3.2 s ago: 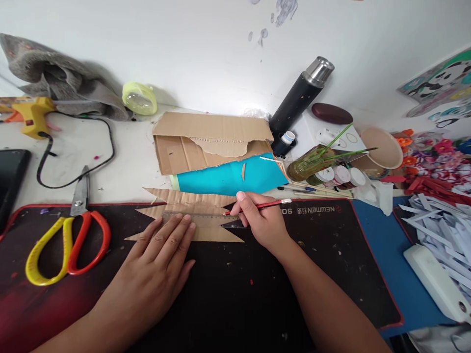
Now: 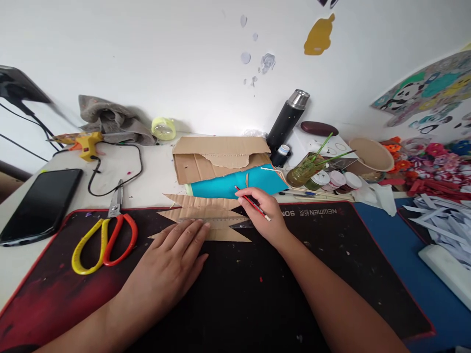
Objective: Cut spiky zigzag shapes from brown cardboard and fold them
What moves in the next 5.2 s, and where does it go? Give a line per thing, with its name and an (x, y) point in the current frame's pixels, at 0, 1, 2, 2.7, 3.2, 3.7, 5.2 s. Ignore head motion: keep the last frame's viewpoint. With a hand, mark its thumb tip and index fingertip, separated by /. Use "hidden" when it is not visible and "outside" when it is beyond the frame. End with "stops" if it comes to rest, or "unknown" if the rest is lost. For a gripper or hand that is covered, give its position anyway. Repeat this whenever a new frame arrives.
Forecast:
spiky brown cardboard cutout: (202, 218) (216, 188) (199, 177) (225, 194) (227, 193) (227, 203) (223, 205)
red pencil: (252, 203) (275, 194) (249, 215) (243, 206) hidden hidden (266, 199)
clear plastic ruler: (211, 221) (230, 227) (254, 252) (254, 252) (254, 252) (254, 252) hidden
left hand: (205, 251)/(210, 227) (197, 245)/(213, 232) (191, 168)/(190, 174) (216, 189)/(214, 189) (219, 190)/(210, 195) (225, 205)/(215, 201) (221, 206)/(203, 217)
right hand: (241, 197)/(236, 196) (257, 183)/(255, 183) (235, 205)/(231, 208) (241, 206)/(240, 204) (238, 196)/(235, 199) (252, 184)/(250, 201) (231, 205)/(244, 216)

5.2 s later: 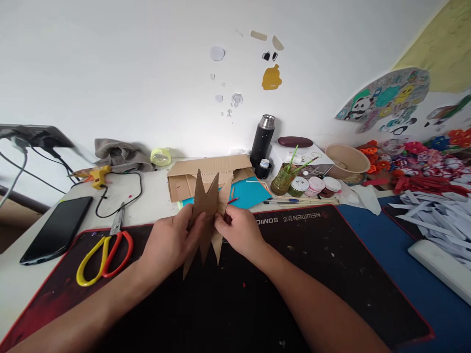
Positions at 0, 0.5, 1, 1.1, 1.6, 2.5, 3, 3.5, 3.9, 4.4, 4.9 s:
spiky brown cardboard cutout: (207, 216) (196, 210) (194, 207) (195, 207) (195, 208) (207, 228) (202, 236) (201, 237) (204, 239) (207, 233) (205, 234)
right hand: (216, 216)/(227, 225) (209, 218)/(223, 228) (205, 223)/(210, 231) (205, 224)/(210, 231) (205, 229)/(215, 233) (217, 205)/(217, 216) (213, 215)/(222, 228) (212, 218)/(225, 231) (212, 218)/(222, 232) (218, 212)/(225, 224) (215, 216)/(219, 227)

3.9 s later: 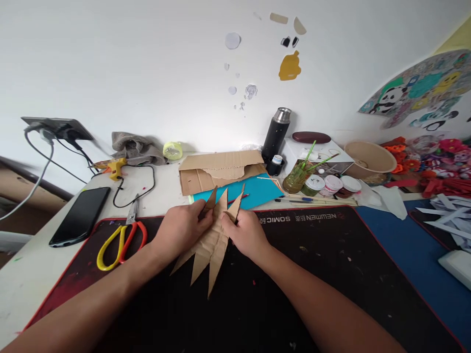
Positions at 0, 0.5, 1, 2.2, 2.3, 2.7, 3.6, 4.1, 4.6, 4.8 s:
spiky brown cardboard cutout: (213, 234) (217, 228) (215, 229) (218, 224) (218, 225) (224, 216) (224, 217) (225, 215) stops
left hand: (210, 211)/(200, 219) (218, 210)/(206, 222) (212, 215)/(200, 221) (214, 216)/(202, 222) (211, 216)/(200, 221) (219, 212)/(210, 223) (218, 217)/(205, 225) (219, 218)/(213, 226) (216, 216)/(206, 227) (212, 216)/(201, 225)
right hand: (222, 214)/(232, 228) (228, 208)/(234, 220) (224, 211)/(228, 223) (221, 213)/(223, 223) (221, 214)/(225, 225) (228, 208)/(233, 219) (228, 208)/(232, 219) (228, 206)/(231, 215) (224, 213)/(222, 218) (224, 212)/(226, 221)

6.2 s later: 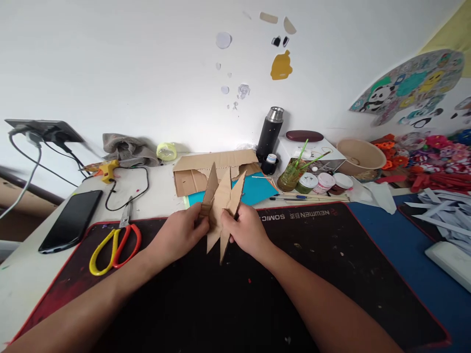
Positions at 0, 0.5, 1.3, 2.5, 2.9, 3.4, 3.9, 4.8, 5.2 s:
spiky brown cardboard cutout: (220, 209) (220, 210) (221, 209) (218, 205) (213, 213) (215, 225) (212, 230) (211, 232) (213, 227)
left hand: (208, 219)/(200, 223) (214, 224)/(209, 226) (212, 223)/(209, 225) (213, 225)/(212, 221) (208, 204)/(206, 216) (211, 210)/(209, 218) (209, 217)/(203, 225) (207, 214)/(202, 221) (210, 210)/(208, 216)
right hand: (220, 212)/(224, 220) (224, 207)/(223, 213) (224, 208)/(224, 214) (222, 214)/(222, 218) (214, 219)/(211, 219) (215, 213)/(211, 212) (213, 223)/(215, 232) (212, 225)/(217, 235) (214, 221)/(214, 228)

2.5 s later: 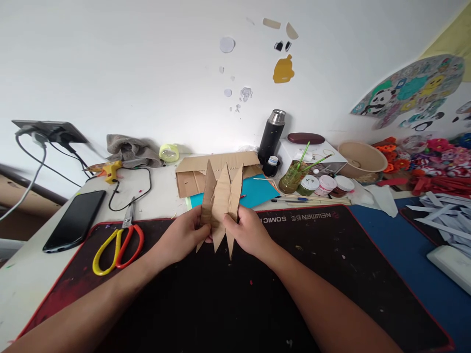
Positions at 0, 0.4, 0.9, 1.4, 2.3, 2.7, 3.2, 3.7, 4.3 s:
spiky brown cardboard cutout: (220, 206) (215, 214) (217, 226) (213, 231) (213, 233) (214, 228) (212, 233) (211, 235) (210, 236)
left hand: (215, 227)/(213, 222) (210, 206)/(208, 217) (213, 211)/(211, 219) (211, 218)/(205, 226) (209, 215)/(204, 222) (213, 212)/(210, 217) (210, 213)/(204, 221) (208, 214)/(199, 221) (206, 213)/(196, 221)
right hand: (224, 216)/(223, 219) (216, 220)/(213, 220) (217, 215)/(213, 214) (214, 224)/(216, 234) (214, 227)/(218, 236) (216, 222)/(216, 230) (214, 227)/(215, 234) (214, 227)/(219, 236) (213, 230)/(219, 237)

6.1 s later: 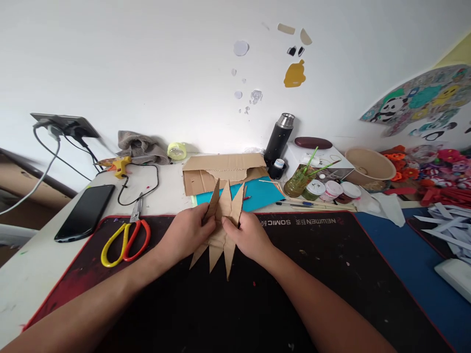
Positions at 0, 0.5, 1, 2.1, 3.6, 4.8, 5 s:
spiky brown cardboard cutout: (222, 225) (225, 217) (226, 216) (229, 215) (228, 215) (221, 215) (221, 212)
left hand: (215, 218)/(207, 223) (224, 215)/(219, 223) (222, 214)/(215, 224) (220, 223)/(212, 229) (222, 225)/(221, 225) (222, 218)/(220, 213) (220, 217)/(218, 210)
right hand: (221, 218)/(219, 224) (229, 209)/(227, 215) (228, 211)/(226, 217) (231, 209)/(232, 218) (231, 209)/(231, 217) (227, 211)/(225, 216) (227, 214)/(222, 212)

